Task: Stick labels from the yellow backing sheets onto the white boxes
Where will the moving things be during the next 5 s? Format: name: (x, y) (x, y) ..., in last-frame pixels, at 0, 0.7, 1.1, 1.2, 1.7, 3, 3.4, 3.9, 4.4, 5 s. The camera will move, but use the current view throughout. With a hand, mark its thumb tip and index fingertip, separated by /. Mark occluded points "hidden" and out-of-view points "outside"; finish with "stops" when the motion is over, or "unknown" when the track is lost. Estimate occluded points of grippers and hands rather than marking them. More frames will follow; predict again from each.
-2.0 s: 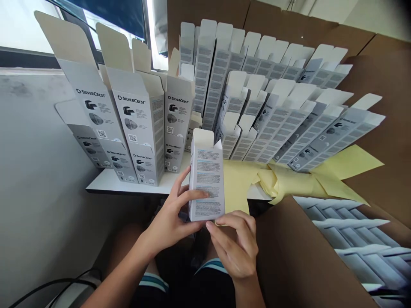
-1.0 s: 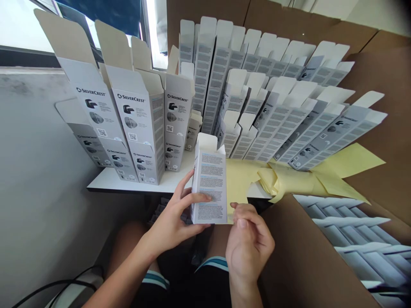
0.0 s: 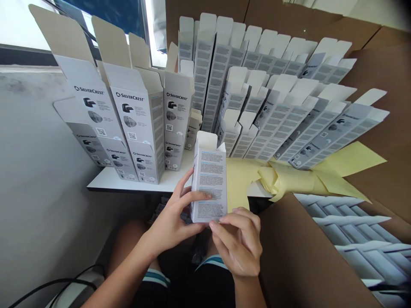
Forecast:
white SilverCrest box: (209, 182) (209, 183) (210, 186) (211, 188) (229, 165) (262, 106) (262, 107) (259, 105) stops
left hand: (204, 220)/(211, 201) (202, 220)/(210, 200) (200, 221)/(211, 204) (200, 218)/(212, 204) (205, 193)/(220, 196) (226, 196)/(225, 187) (226, 196)/(225, 186) (228, 197)/(225, 186) (224, 197)/(225, 182) (223, 196)/(224, 185)
right hand: (219, 223)/(210, 226) (221, 227)/(212, 225) (216, 222)/(208, 223) (217, 218)/(209, 221) (225, 184)/(247, 163) (247, 117)/(274, 106) (248, 114)/(274, 105) (249, 118)/(276, 109) (176, 140)/(187, 121) (176, 124)/(184, 115)

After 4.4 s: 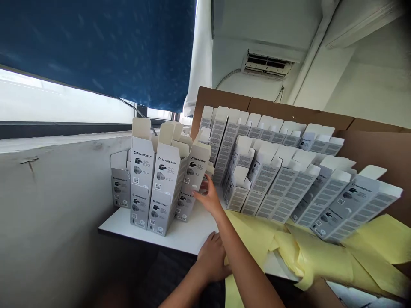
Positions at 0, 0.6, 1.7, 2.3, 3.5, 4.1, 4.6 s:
white SilverCrest box: (196, 167) (197, 166) (209, 219) (209, 215) stops
yellow backing sheet: (243, 265) (243, 265) (243, 265) (240, 276) outside outside outside
left hand: (235, 267)/(236, 245) (234, 265)/(235, 249) (205, 243)/(197, 217) (200, 266)/(188, 248) outside/(205, 302) outside outside
right hand: (192, 191)/(203, 174) (194, 178)/(202, 170) (234, 280)/(244, 260) outside outside outside outside

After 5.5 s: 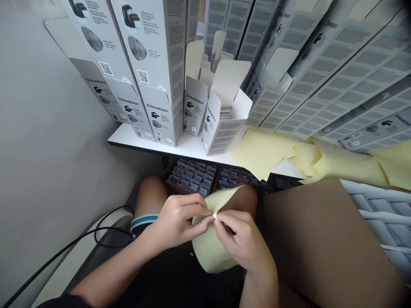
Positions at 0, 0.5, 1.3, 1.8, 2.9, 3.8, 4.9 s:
white SilverCrest box: (225, 120) (225, 120) (225, 120) (225, 120) (222, 121) (243, 151) (232, 125)
yellow backing sheet: (214, 233) (214, 235) (267, 167) (275, 151) stops
left hand: (213, 216)/(213, 219) (209, 214)/(211, 218) (211, 206)/(209, 215) (211, 202)/(210, 211) (217, 152)/(204, 121) (223, 193)/(239, 173) (220, 179)/(232, 151)
right hand: (216, 218)/(230, 238) (213, 217)/(229, 232) (290, 149)/(293, 142) (275, 154)/(282, 147) (240, 185)/(237, 191) (266, 206)/(258, 212) (255, 185)/(244, 187)

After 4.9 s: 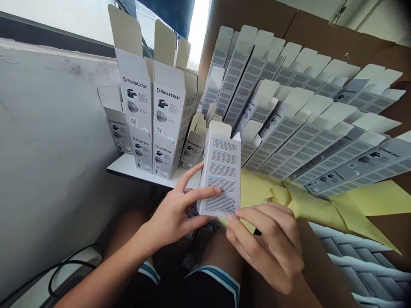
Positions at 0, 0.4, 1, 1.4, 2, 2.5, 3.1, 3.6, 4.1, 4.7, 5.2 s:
white SilverCrest box: (220, 174) (219, 173) (220, 175) (225, 185) (246, 179) (290, 115) (275, 109) (270, 110) (271, 109) (271, 114) (263, 115)
left hand: (210, 214)/(220, 192) (209, 213)/(218, 192) (209, 213)/(219, 194) (210, 221)/(225, 205) (218, 203)/(230, 212) (220, 192)/(220, 182) (221, 194)/(220, 184) stops
right hand: (235, 220)/(228, 221) (225, 220)/(220, 219) (234, 222)/(225, 220) (227, 226)/(218, 226) (238, 189)/(264, 171) (267, 128)/(311, 117) (255, 119)/(292, 109) (251, 121)/(286, 110) (249, 120)/(287, 110) (253, 123)/(289, 117) (246, 125)/(282, 118)

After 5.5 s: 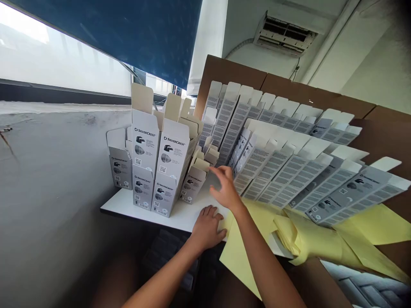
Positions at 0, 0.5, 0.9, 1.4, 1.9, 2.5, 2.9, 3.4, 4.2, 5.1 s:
white SilverCrest box: (193, 183) (200, 189) (208, 194) (210, 196) stops
yellow backing sheet: (243, 252) (243, 252) (243, 252) (251, 255) outside outside outside outside outside (262, 225)
left hand: (226, 232)/(223, 220) (211, 221)/(210, 211) (208, 215)/(196, 190) (210, 221)/(194, 192) (217, 284)/(216, 274) (206, 293)/(206, 291) outside outside (223, 287)/(223, 291) (225, 276)/(226, 293)
right hand: (214, 183)/(212, 166) (209, 188)/(211, 188) (242, 222)/(250, 209) (267, 278)/(268, 264) outside outside/(274, 299) outside outside (228, 293)/outside (271, 232)/(267, 225)

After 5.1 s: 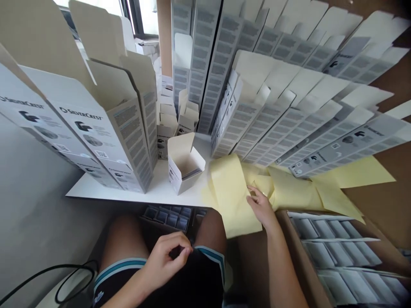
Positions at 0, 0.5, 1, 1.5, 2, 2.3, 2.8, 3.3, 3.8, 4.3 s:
white SilverCrest box: (186, 167) (186, 167) (186, 167) (191, 174) (189, 176) (190, 175) (188, 173) (186, 174) (189, 184) (209, 176)
yellow backing sheet: (234, 197) (221, 200) (218, 210) stops
left hand: (190, 246)/(190, 257) (187, 233)/(188, 242) (182, 207)/(167, 184) (186, 200)/(182, 174) (189, 228)/(188, 196) (191, 229)/(190, 195) (187, 224)/(188, 190) (181, 221)/(183, 193) (184, 235)/(188, 204) (192, 210)/(203, 206)
right hand: (247, 195)/(245, 187) (230, 198)/(227, 193) (209, 220)/(208, 226) (206, 212)/(203, 215) (218, 222)/(210, 228) (206, 230)/(197, 232) (199, 235)/(190, 233) (192, 234)/(183, 229) (196, 233)/(186, 235) (209, 209)/(233, 174)

